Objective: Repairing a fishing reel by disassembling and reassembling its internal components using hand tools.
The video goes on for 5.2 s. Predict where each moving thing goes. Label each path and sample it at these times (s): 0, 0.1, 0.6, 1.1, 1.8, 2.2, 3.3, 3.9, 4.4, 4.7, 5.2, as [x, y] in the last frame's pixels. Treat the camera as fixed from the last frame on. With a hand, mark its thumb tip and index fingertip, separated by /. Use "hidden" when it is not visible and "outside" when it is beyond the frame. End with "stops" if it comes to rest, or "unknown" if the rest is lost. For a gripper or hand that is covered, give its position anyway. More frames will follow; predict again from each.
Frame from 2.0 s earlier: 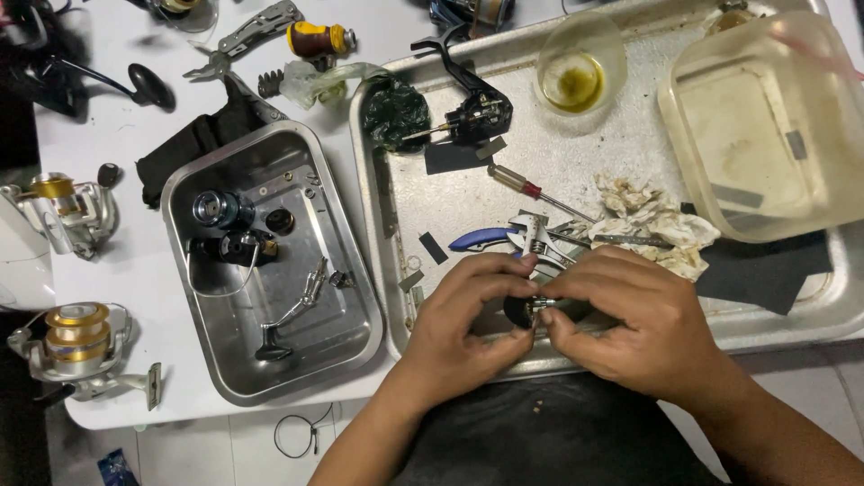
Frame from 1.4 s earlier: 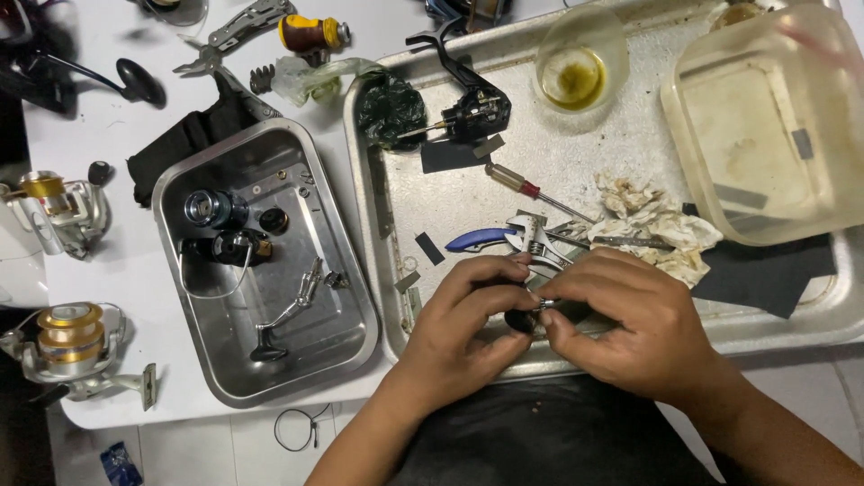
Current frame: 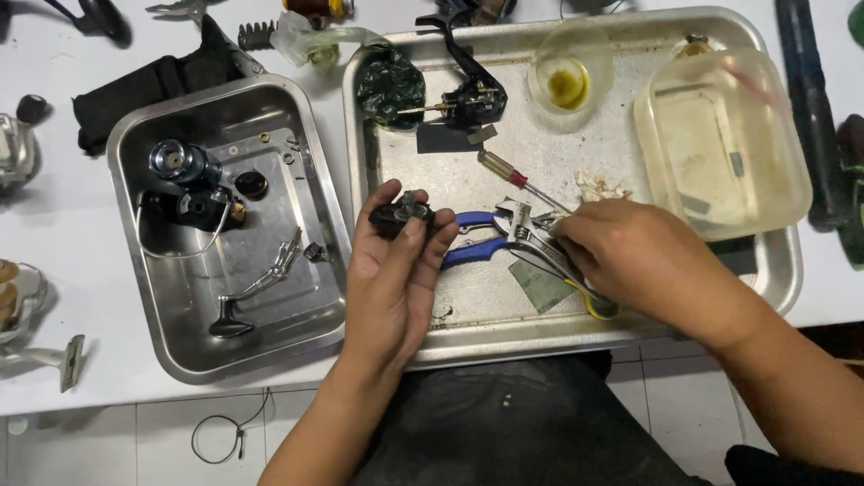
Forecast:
black reel side cover with gear: [402, 217] [401, 217] [420, 226] [430, 225] [422, 229] [400, 232] [399, 204] [407, 211] [408, 202] [412, 204] [430, 199]
thin screwdriver with dark red handle: hidden hidden [588, 190] [605, 202] [477, 252] [447, 252] [444, 237] [450, 227] [457, 237] [455, 222] [498, 201]
left hand: [417, 228]/[398, 190] [418, 230]/[397, 188] [378, 211]/[410, 197] [388, 198]/[425, 202] [379, 214]/[410, 207] [351, 212]/[384, 221] [343, 181]/[379, 179] [349, 178]/[396, 191] [356, 159]/[393, 176] [358, 171]/[403, 180] [381, 161]/[422, 163]
right hand: [575, 247]/[564, 242] [556, 240]/[573, 237] [594, 216]/[598, 209] [621, 236]/[602, 201] [529, 287]/[487, 250] [486, 287]/[455, 252] [470, 273]/[452, 244] [479, 259]/[459, 225] [480, 257]/[460, 231] [479, 264]/[464, 227] [477, 243]/[493, 215]

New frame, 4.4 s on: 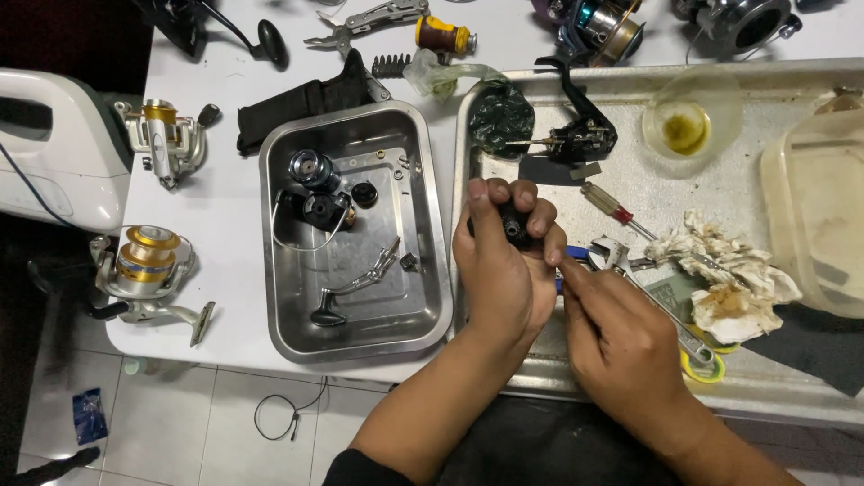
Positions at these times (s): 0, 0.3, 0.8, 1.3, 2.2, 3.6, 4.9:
black reel side cover with gear: [514, 227] [520, 229] [534, 227] [558, 238] [541, 228] [534, 234] [544, 231]
thin screwdriver with dark red handle: [555, 266] [556, 251] [608, 237] [582, 228] [576, 257] [584, 268] [599, 268]
left hand: [473, 182]/[503, 201] [476, 193]/[514, 206] [494, 186]/[530, 191] [531, 190]/[569, 194] [509, 189]/[546, 197] [507, 188]/[529, 213] [515, 190]/[546, 199]
right hand: [576, 289]/[559, 260] [576, 296]/[565, 257] [580, 274]/[600, 250] [582, 248]/[575, 219] [625, 308]/[592, 260] [604, 303]/[580, 279] [638, 309]/[607, 268]

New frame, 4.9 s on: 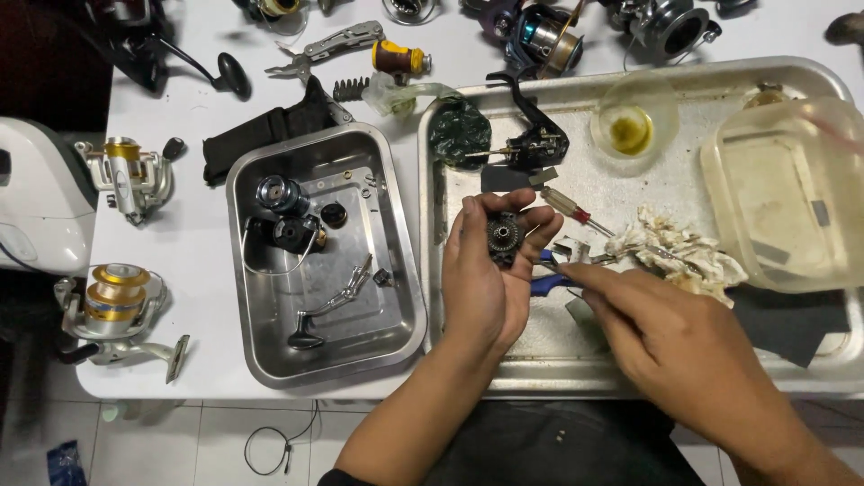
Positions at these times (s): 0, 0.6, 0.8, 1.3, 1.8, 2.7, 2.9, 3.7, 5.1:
black reel side cover with gear: [504, 238] [502, 240] [496, 240] [494, 241] [485, 235] [529, 244] [537, 248] [510, 239] [489, 232]
thin screwdriver with dark red handle: [558, 269] [539, 262] [546, 277] [536, 270] [527, 263] [594, 230] [586, 227] [580, 273] [536, 263]
left hand: [472, 201]/[503, 208] [471, 198]/[496, 222] [467, 199]/[489, 219] [455, 202]/[484, 222] [445, 198]/[475, 216] [499, 220]/[541, 194] [514, 227]/[551, 186] [487, 208]/[520, 198] [456, 196]/[481, 207]
right hand: [597, 305]/[565, 268] [558, 289]/[549, 265] [558, 288]/[546, 273] [564, 303]/[539, 277] [550, 300]/[532, 269] [549, 271]/[556, 234] [554, 255]/[555, 231] [614, 307]/[587, 277] [570, 293]/[542, 260]

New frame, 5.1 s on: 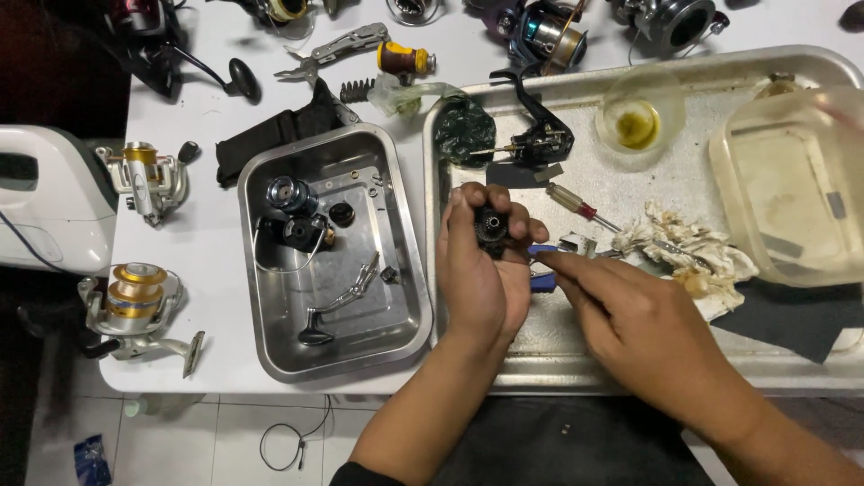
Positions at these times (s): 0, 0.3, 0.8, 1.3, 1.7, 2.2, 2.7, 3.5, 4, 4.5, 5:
black reel side cover with gear: [491, 228] [520, 235] [533, 243] [522, 231] [530, 232] [519, 240] [512, 239] [543, 236] [521, 231] [529, 236] [506, 237]
thin screwdriver with dark red handle: [539, 259] [612, 235] [558, 231] [607, 238] [575, 257] [562, 266] [555, 265] [573, 221] [619, 240] [576, 262] [556, 263]
left hand: [458, 193]/[483, 204] [496, 200]/[529, 182] [516, 199]/[560, 183] [502, 195]/[552, 203] [509, 196]/[561, 208] [492, 198]/[544, 220] [484, 197]/[532, 217] [510, 204]/[578, 204] [511, 195]/[538, 207] [518, 197]/[547, 214] [479, 196]/[521, 223]
right hand: [572, 288]/[545, 256] [565, 262]/[583, 230] [552, 246]/[542, 226] [651, 281]/[619, 245] [615, 287]/[583, 256] [574, 282]/[563, 262] [567, 282]/[558, 259] [560, 249]/[566, 224] [637, 268]/[624, 238] [594, 281]/[581, 261] [565, 280]/[560, 269]

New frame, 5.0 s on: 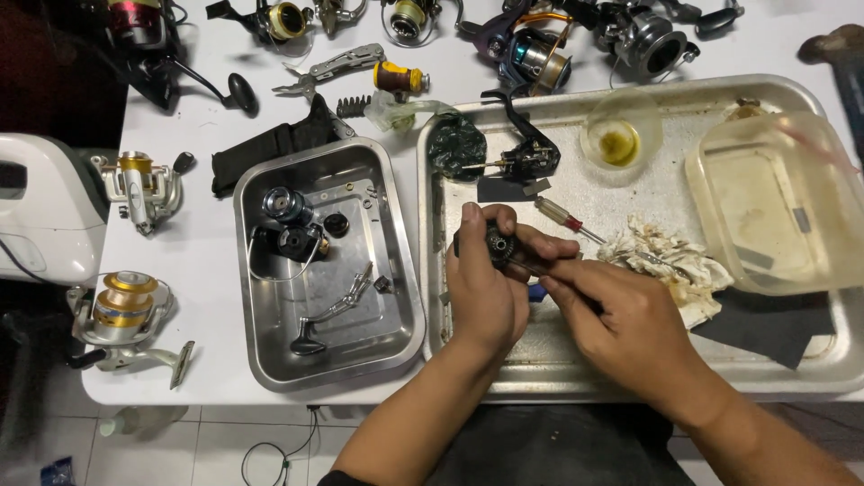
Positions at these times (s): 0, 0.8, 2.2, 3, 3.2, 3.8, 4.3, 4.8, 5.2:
black reel side cover with gear: [495, 246] [494, 245] [530, 236] [707, 291] [695, 287] [587, 261] [572, 264] [583, 274] [579, 284]
thin screwdriver with dark red handle: [543, 271] [540, 271] [737, 270] [694, 328] [714, 331] [646, 235] [640, 240] [651, 278] [664, 308]
left hand: [469, 206]/[510, 232] [468, 207]/[506, 234] [499, 214]/[545, 204] [716, 246]/[725, 281] [696, 245]/[713, 278] [614, 306]/[598, 206] [592, 309]/[582, 228] [608, 330]/[598, 234] [587, 326]/[587, 246]
right hand: [551, 287]/[546, 277] [555, 292]/[541, 273] [751, 298]/[729, 258] [732, 372]/[700, 331] [791, 382]/[730, 334] [605, 270]/[603, 249] [588, 264]/[582, 253] [602, 275]/[601, 265] [598, 305]/[601, 281]

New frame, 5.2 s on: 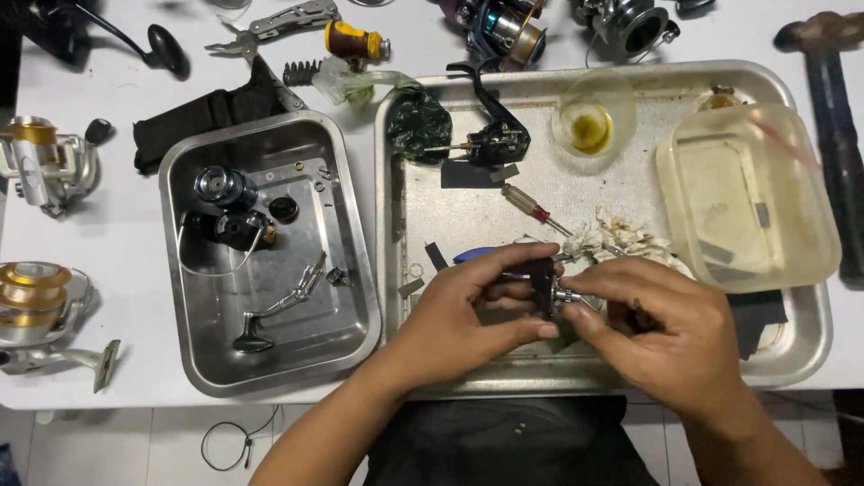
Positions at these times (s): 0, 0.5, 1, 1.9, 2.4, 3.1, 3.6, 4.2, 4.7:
black reel side cover with gear: [545, 289] [547, 298] [562, 307] [564, 311] [559, 307] [543, 311] [528, 316] [529, 308] [537, 288]
thin screwdriver with dark red handle: [632, 317] [633, 299] [614, 270] [604, 290] [602, 287] [604, 303] [599, 317] [596, 310] [611, 261]
left hand: [552, 335]/[555, 247] [549, 331]/[558, 265] [561, 337]/[560, 270] [571, 350]/[560, 272] [566, 342]/[560, 269] [549, 333]/[556, 300] [540, 339]/[540, 302] [541, 336]/[530, 292] [549, 324]/[546, 248]
right hand: [564, 311]/[568, 285] [570, 300]/[566, 296] [591, 315]/[575, 288] [596, 306]/[572, 338] [586, 304]/[568, 322] [560, 302]/[553, 305] [548, 312]/[551, 318] [552, 307]/[551, 312] [575, 276]/[551, 261]

